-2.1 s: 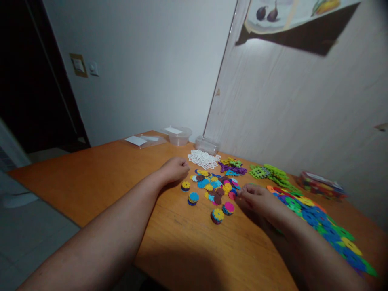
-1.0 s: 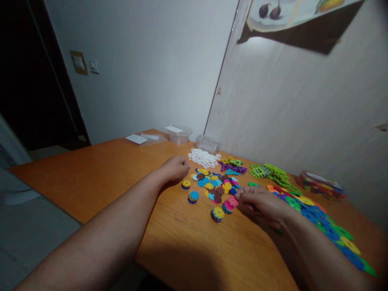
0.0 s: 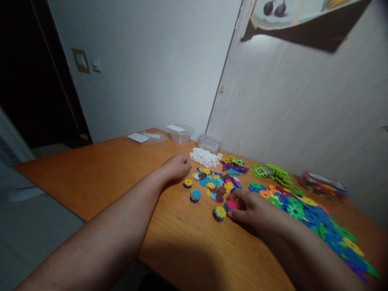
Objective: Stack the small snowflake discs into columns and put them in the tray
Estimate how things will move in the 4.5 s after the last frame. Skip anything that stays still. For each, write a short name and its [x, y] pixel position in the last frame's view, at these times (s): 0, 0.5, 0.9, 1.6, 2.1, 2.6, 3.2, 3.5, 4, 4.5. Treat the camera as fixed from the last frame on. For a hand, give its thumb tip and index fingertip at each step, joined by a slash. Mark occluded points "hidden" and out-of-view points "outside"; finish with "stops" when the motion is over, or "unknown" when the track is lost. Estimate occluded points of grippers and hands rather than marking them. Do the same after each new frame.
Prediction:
dark blue snowflake disc: hidden [235, 191] [235, 190] [235, 190] [235, 190] [225, 206] [221, 211] stops
right hand: [231, 214]/[234, 210] [240, 194]/[240, 194] [236, 195]/[238, 196] [236, 196]/[240, 198] [236, 197]/[239, 198] [228, 215]/[230, 211] [233, 194]/[231, 191] [231, 196]/[226, 187] [231, 190]/[233, 187] unknown

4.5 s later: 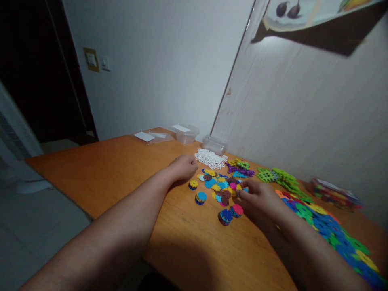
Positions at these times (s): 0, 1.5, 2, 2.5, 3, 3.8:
magenta snowflake disc: hidden [240, 183] [239, 182] [237, 180] [235, 179] [203, 194]

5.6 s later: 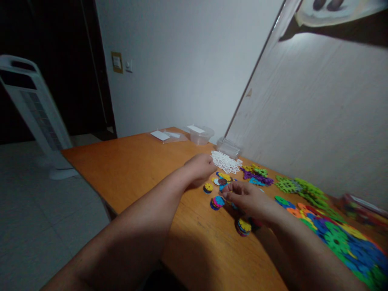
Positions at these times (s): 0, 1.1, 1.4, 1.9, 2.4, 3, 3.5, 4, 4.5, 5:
magenta snowflake disc: [250, 195] [250, 195] [250, 195] [251, 195] [248, 213] [247, 223] stops
yellow snowflake disc: hidden hidden hidden hidden [232, 193] [232, 193] [232, 193] [232, 193] [245, 199] [248, 219]
right hand: [222, 195]/[225, 200] [230, 193]/[232, 191] [250, 198]/[253, 198] [250, 197]/[252, 200] [247, 203]/[253, 214] [247, 207]/[250, 210] [233, 194]/[237, 195] [233, 195]/[235, 196] [246, 195]/[251, 202] [251, 211]/[253, 215]

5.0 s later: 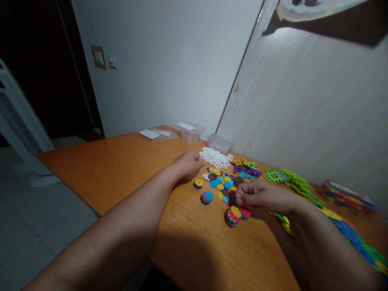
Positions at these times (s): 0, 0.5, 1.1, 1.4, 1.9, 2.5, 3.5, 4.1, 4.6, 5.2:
brown snowflake disc: hidden hidden hidden [232, 196] [234, 193] [237, 205] [234, 216] stops
brown snowflake disc: hidden hidden hidden hidden hidden hidden hidden [232, 188] [232, 186] [202, 181]
right hand: [238, 203]/[241, 207] [237, 205]/[242, 211] [236, 206]/[241, 212] [238, 196]/[239, 201] [239, 203]/[236, 200] [242, 202]/[244, 205] [224, 195]/[229, 195] [226, 195]/[233, 194] [224, 191]/[233, 192] [200, 180]/[210, 183]

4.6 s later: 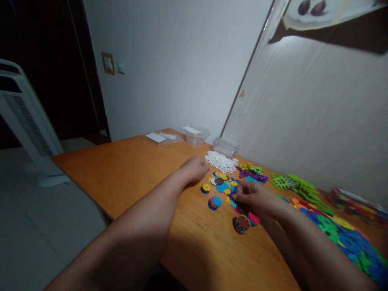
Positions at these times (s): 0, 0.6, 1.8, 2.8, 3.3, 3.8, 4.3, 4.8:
brown snowflake disc: [239, 191] [209, 185] [206, 188] hidden hidden hidden hidden hidden
light blue snowflake disc: hidden hidden [217, 183] [207, 187] [207, 187] [207, 187] hidden hidden
brown snowflake disc: [219, 181] hidden hidden hidden [219, 180] [212, 181] [208, 186] [208, 186]
right hand: [232, 196]/[241, 198] [208, 184]/[217, 188] [217, 183]/[224, 186] [211, 184]/[215, 182] [219, 185]/[218, 180] [213, 186]/[213, 183] [218, 186]/[215, 181] [218, 187]/[216, 182]

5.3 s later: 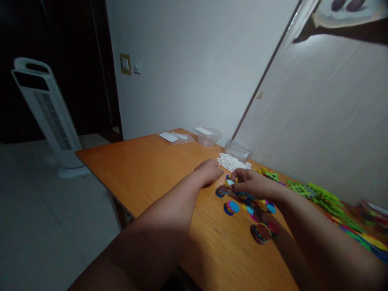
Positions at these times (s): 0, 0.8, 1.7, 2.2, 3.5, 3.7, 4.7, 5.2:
white snowflake disc: [230, 182] [223, 189] [223, 189] [223, 189] hidden hidden hidden hidden
black snowflake disc: hidden hidden [233, 186] [230, 180] [223, 188] [223, 188] hidden hidden
light blue snowflake disc: hidden hidden hidden hidden [240, 187] [237, 184] [223, 188] [223, 188]
right hand: [230, 189]/[231, 183] [239, 191]/[239, 186] [236, 192]/[235, 190] [234, 181]/[237, 185] [244, 194]/[247, 191] [240, 187]/[244, 187] [258, 211]/[264, 210] [254, 215]/[261, 214]

